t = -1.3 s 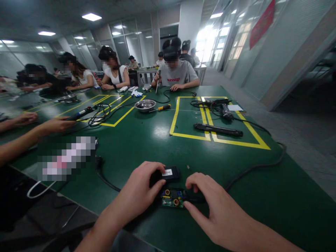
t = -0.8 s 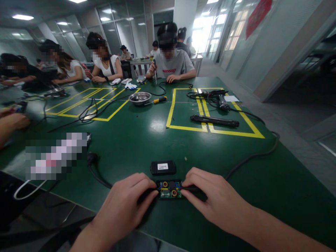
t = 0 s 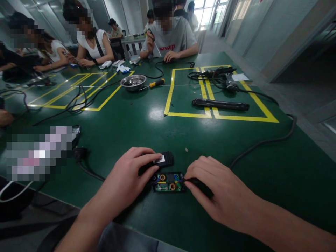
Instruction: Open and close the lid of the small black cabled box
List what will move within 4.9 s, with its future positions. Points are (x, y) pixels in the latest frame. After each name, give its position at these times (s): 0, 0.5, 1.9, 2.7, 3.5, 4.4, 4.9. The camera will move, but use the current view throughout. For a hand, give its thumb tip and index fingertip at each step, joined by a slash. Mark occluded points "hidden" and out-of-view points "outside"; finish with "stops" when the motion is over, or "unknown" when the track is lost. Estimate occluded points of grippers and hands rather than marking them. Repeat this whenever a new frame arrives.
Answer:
black box lid with white label: (161, 160) (170, 180) (162, 161) (162, 160) (152, 159) (169, 181) (162, 159)
left hand: (156, 164)/(163, 158) (162, 187)/(174, 179) (152, 182)/(160, 183) (155, 165)/(163, 158) (147, 169)/(156, 159) (161, 189)/(178, 183) (154, 166)/(158, 168)
right hand: (189, 178)/(187, 186) (182, 188)/(176, 177) (184, 179)/(181, 182) (190, 179)/(182, 179) (188, 186)/(177, 167) (180, 186)/(175, 176) (183, 179)/(180, 181)

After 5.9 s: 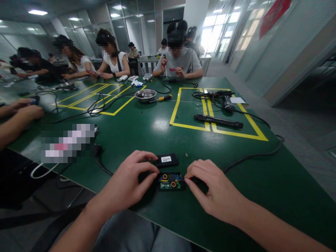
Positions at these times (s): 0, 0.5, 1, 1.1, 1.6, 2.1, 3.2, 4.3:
black box lid with white label: (166, 160) (170, 178) (169, 176) (164, 165) (166, 163) (166, 163) (170, 179) (168, 180)
left hand: (155, 171)/(162, 176) (164, 182)/(174, 174) (162, 181)/(167, 172) (159, 171)/(159, 167) (153, 179)/(157, 182) (153, 178)/(159, 183) (160, 182)/(175, 181) (159, 184)/(172, 180)
right hand: (189, 177)/(187, 185) (189, 188)/(182, 170) (183, 186)/(177, 172) (184, 184)/(180, 171) (184, 181)/(182, 183) (187, 180)/(183, 185) (181, 189)/(175, 174) (180, 189)/(174, 179)

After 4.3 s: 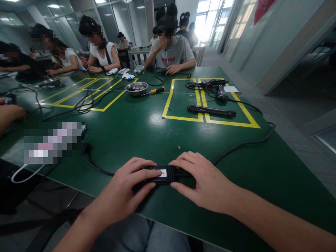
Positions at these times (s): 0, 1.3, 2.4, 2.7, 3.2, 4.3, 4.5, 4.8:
black box lid with white label: (161, 174) (160, 157) (160, 157) (160, 157) (160, 157) (159, 163) (162, 172) (161, 172)
left hand: (152, 179)/(165, 174) (151, 161)/(156, 160) (144, 173)/(150, 178) (145, 171)/(150, 176) (140, 173)/(154, 173) (152, 166)/(163, 160) (155, 177)/(169, 172) (155, 179)/(168, 170)
right hand: (173, 182)/(167, 172) (179, 175)/(175, 175) (183, 172)/(177, 177) (184, 173)/(178, 178) (185, 173)/(177, 176) (185, 178)/(179, 170) (180, 181)/(175, 168) (174, 179)/(168, 169)

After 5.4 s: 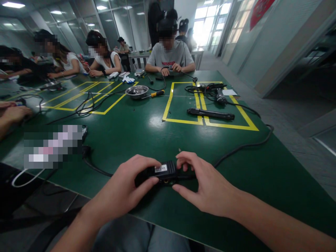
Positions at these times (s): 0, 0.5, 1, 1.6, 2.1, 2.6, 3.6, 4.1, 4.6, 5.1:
black box lid with white label: (161, 169) (159, 157) (158, 157) (159, 155) (164, 175) (163, 175) (158, 157) stops
left hand: (156, 174)/(163, 168) (150, 167)/(152, 171) (146, 174)/(152, 178) (154, 160)/(163, 155) (156, 181)/(172, 178) (157, 181)/(172, 175) (149, 167)/(154, 170) (150, 177)/(153, 181) (143, 175)/(149, 181) (143, 175)/(149, 182)
right hand: (177, 182)/(173, 165) (178, 179)/(174, 174) (181, 176)/(177, 177) (185, 175)/(183, 180) (183, 183)/(173, 172) (177, 182)/(171, 173) (180, 176)/(176, 178) (179, 176)/(175, 178) (182, 174)/(177, 179) (181, 174)/(179, 180)

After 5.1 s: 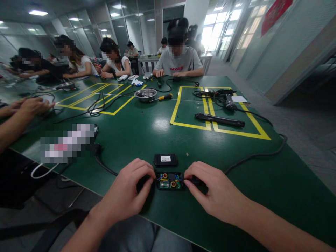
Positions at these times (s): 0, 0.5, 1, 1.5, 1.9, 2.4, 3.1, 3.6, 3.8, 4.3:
black box lid with white label: (166, 160) (166, 160) (169, 175) (170, 178) (167, 160) stops
left hand: (150, 176)/(156, 183) (157, 165)/(166, 164) (164, 178)/(176, 173) (165, 184)/(179, 177) (161, 165)/(167, 161) (153, 180)/(159, 182) (151, 178)/(159, 182) stops
right hand: (188, 179)/(185, 185) (189, 178)/(187, 184) (188, 187)/(180, 167) (184, 186)/(175, 174) (186, 183)/(183, 178) (186, 181)/(181, 183) (189, 178)/(182, 182) stops

